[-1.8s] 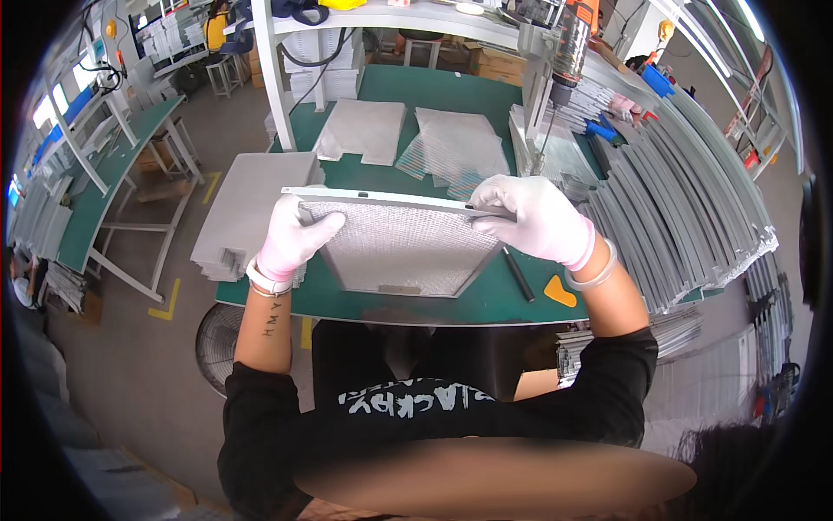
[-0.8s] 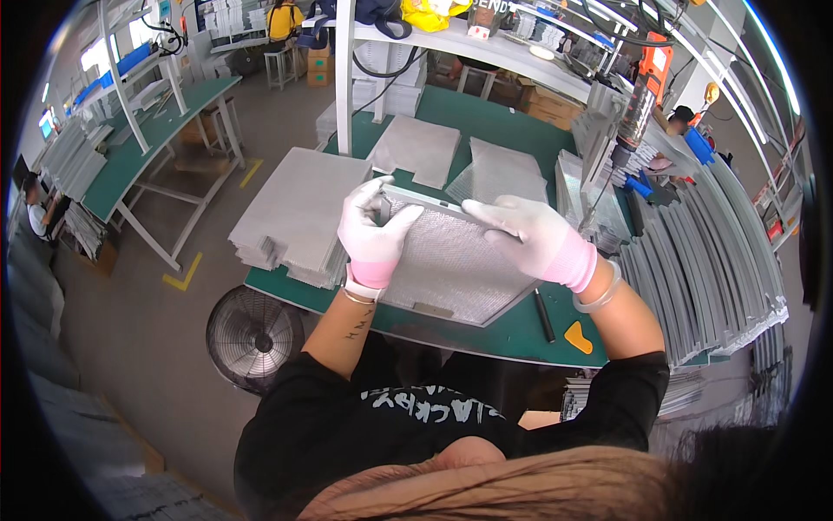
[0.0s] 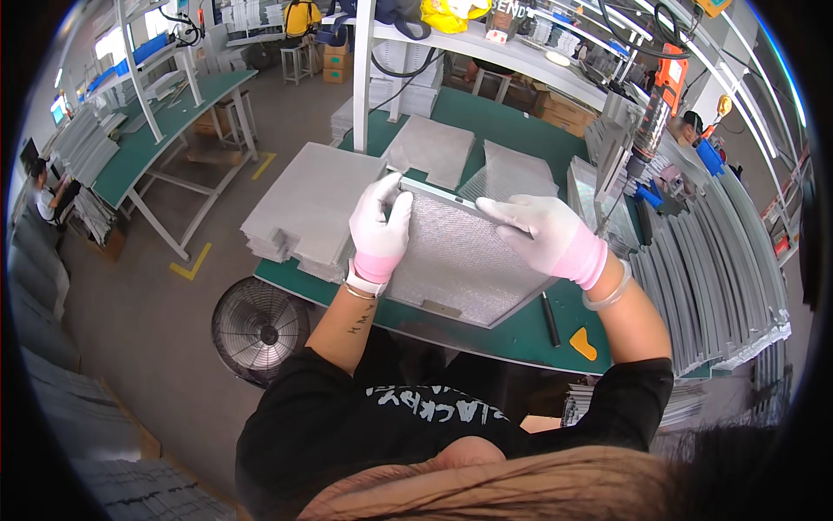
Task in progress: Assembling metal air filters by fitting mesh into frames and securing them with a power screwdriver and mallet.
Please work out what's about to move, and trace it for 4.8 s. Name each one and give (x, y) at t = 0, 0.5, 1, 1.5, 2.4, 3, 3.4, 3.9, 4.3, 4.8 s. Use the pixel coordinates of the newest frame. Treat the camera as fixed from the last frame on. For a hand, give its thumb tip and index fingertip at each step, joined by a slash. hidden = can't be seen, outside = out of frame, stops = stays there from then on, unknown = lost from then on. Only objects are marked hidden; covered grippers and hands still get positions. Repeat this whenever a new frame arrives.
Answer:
left hand: (405, 196)/(396, 176) (402, 197)/(405, 178) (404, 201)/(406, 182) (408, 203)/(409, 182) (412, 213)/(408, 192) (412, 220)/(405, 198) (407, 221)/(400, 197) (404, 224)/(400, 202) (399, 226)/(393, 205) (388, 211)/(379, 192)
right hand: (508, 230)/(482, 203) (464, 218)/(442, 193) (483, 228)/(437, 197) (465, 226)/(436, 185) (452, 226)/(431, 207) (462, 231)/(433, 209) (496, 240)/(470, 207) (496, 238)/(503, 226) (484, 233)/(499, 226) (531, 239)/(546, 213)

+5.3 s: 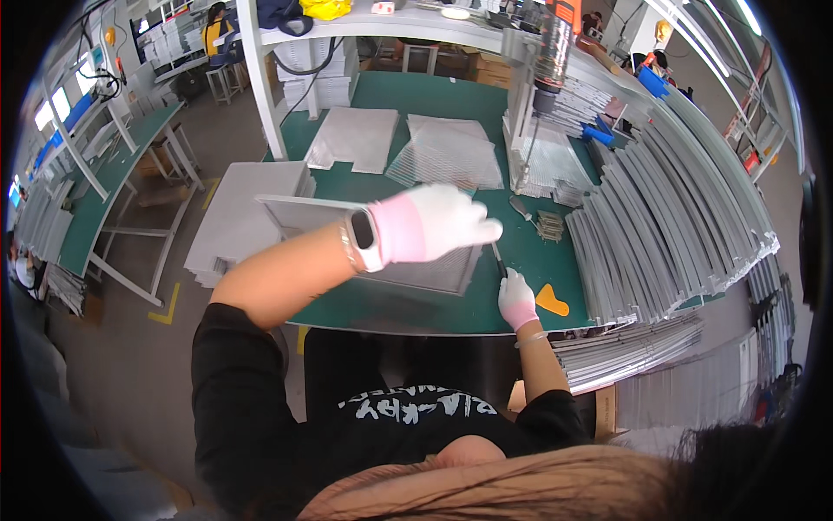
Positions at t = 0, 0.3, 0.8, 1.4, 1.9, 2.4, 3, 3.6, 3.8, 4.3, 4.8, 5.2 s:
framed metal mesh filter: (377, 254) (373, 234) (373, 228) stops
mallet with green tip: (500, 260) (531, 266) (613, 194) (537, 252) (575, 227) (520, 252) stops
orange power screwdriver with feeder: (552, 55) (552, 55) (552, 55) (552, 55) (552, 55) (552, 55) (541, 68) (549, 81) (550, 88) (534, 99) (519, 115) (501, 116)
left hand: (464, 233)/(475, 227) (471, 256)/(487, 223) (477, 233)/(479, 194) (484, 233)/(479, 193) (480, 235)/(476, 198) (481, 237)/(479, 202) (484, 232)/(462, 231) (484, 225)/(469, 224) (485, 227)/(474, 224) (480, 228)/(469, 226) (480, 231)/(480, 221) (479, 236)/(482, 221)
right hand: (504, 280)/(510, 273) (533, 306)/(532, 300) (612, 264)/(632, 207) (558, 306)/(553, 267) (575, 293)/(581, 253) (542, 305)/(544, 266) (541, 46)/(573, 10) (582, 18)/(573, 13) (587, 21)/(578, 13) (543, 51)/(541, 59) (517, 81)/(512, 77) (490, 104)/(479, 75)

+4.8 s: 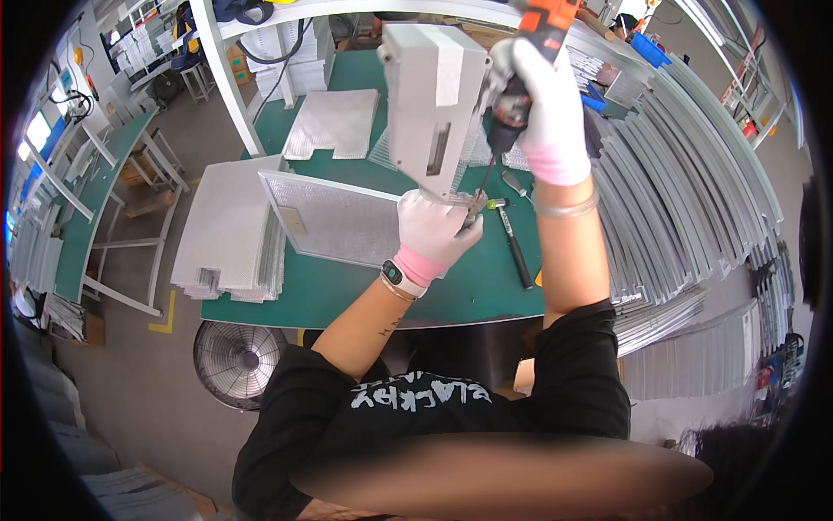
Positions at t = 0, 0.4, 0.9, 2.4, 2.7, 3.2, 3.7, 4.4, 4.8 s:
framed metal mesh filter: (357, 221) (355, 218) (343, 221) (409, 339) (420, 364) (424, 373) (428, 376) (409, 356) (373, 259)
orange power screwdriver with feeder: (515, 94) (491, 100) (486, 95) (540, 89) (478, 218) (462, 239) (459, 271) (511, 166) (621, 30)
left hand: (473, 217)/(472, 207) (472, 222)/(474, 206) (478, 224)/(469, 222) (391, 294)/(377, 264) (392, 345)/(387, 341) (412, 360)/(400, 350) (414, 365)/(418, 342) (397, 331)/(389, 313) (335, 165)/(319, 168)
right hand: (507, 51)/(501, 46) (477, 78)/(461, 45) (473, 102)/(447, 58) (546, 29)/(522, 16) (479, 178)/(466, 143) (460, 217)/(454, 120) (453, 304)/(423, 223) (524, 128)/(503, 109) (593, 49)/(642, 20)

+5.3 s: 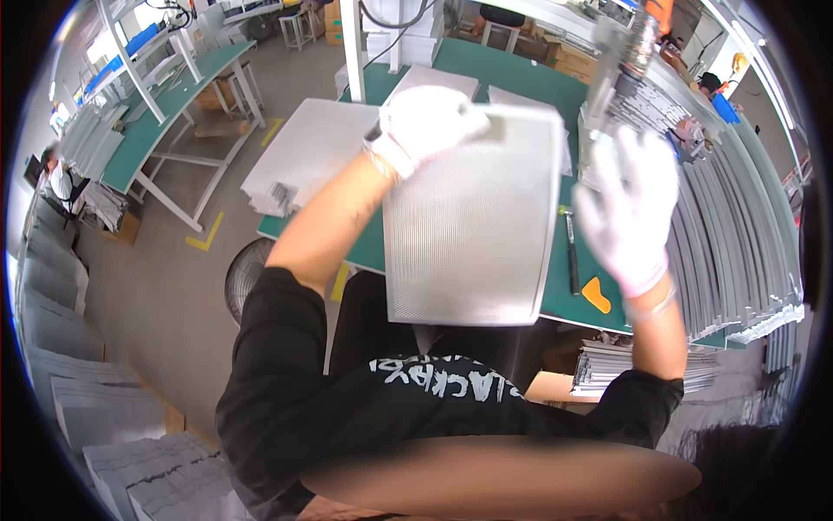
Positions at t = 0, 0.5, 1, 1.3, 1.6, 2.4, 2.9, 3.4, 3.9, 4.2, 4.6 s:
framed metal mesh filter: (469, 221) (668, 274) hidden (783, 207) hidden hidden hidden hidden hidden hidden hidden
notched mesh sheet: (306, 150) (306, 150) (324, 146) (326, 146) (305, 139) (457, 220) (441, 219) stops
notched fine mesh sheet: (440, 81) (440, 81) (440, 81) (440, 81) (440, 81) (440, 81) (440, 81) (439, 53) (445, 98) (436, 192) (441, 209)
left hand: (487, 130)/(466, 128) (373, 183)/(358, 150) (334, 196)/(308, 178) (283, 135)/(276, 145) (295, 179)/(284, 167) (465, 305)/(453, 279) (423, 245)/(414, 211) (425, 242)/(416, 210) (385, 220)/(390, 198) (386, 236)/(368, 205) (397, 253)/(395, 227)
right hand: (601, 185)/(608, 139) (727, 372)/(757, 352) unknown

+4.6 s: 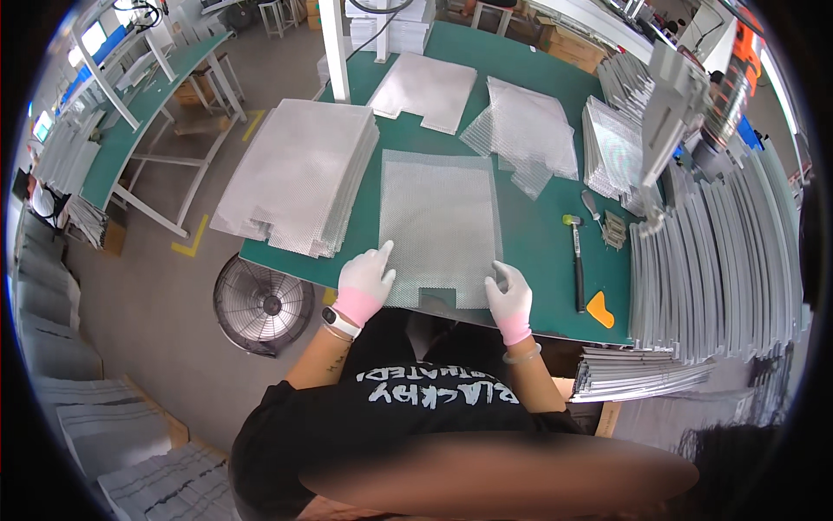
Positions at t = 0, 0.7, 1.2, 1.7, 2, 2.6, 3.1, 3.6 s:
notched coarse mesh sheet: (517, 139) (517, 139) (517, 139) (554, 108) (549, 83) (443, 220) (437, 233) (438, 231)
left hand: (391, 272)/(387, 243) (389, 272)/(386, 244) (386, 271)/(386, 240) (389, 272)/(385, 242) (396, 266)/(389, 230) (393, 278)/(369, 237) (394, 285)/(370, 248) (394, 284)/(369, 249)
right hand: (490, 280)/(496, 264) (481, 283)/(488, 268) (522, 212)/(534, 198) (567, 144)/(569, 134) (571, 161)/(573, 146) (489, 276)/(515, 239) (481, 282)/(495, 255) (478, 281)/(489, 258)

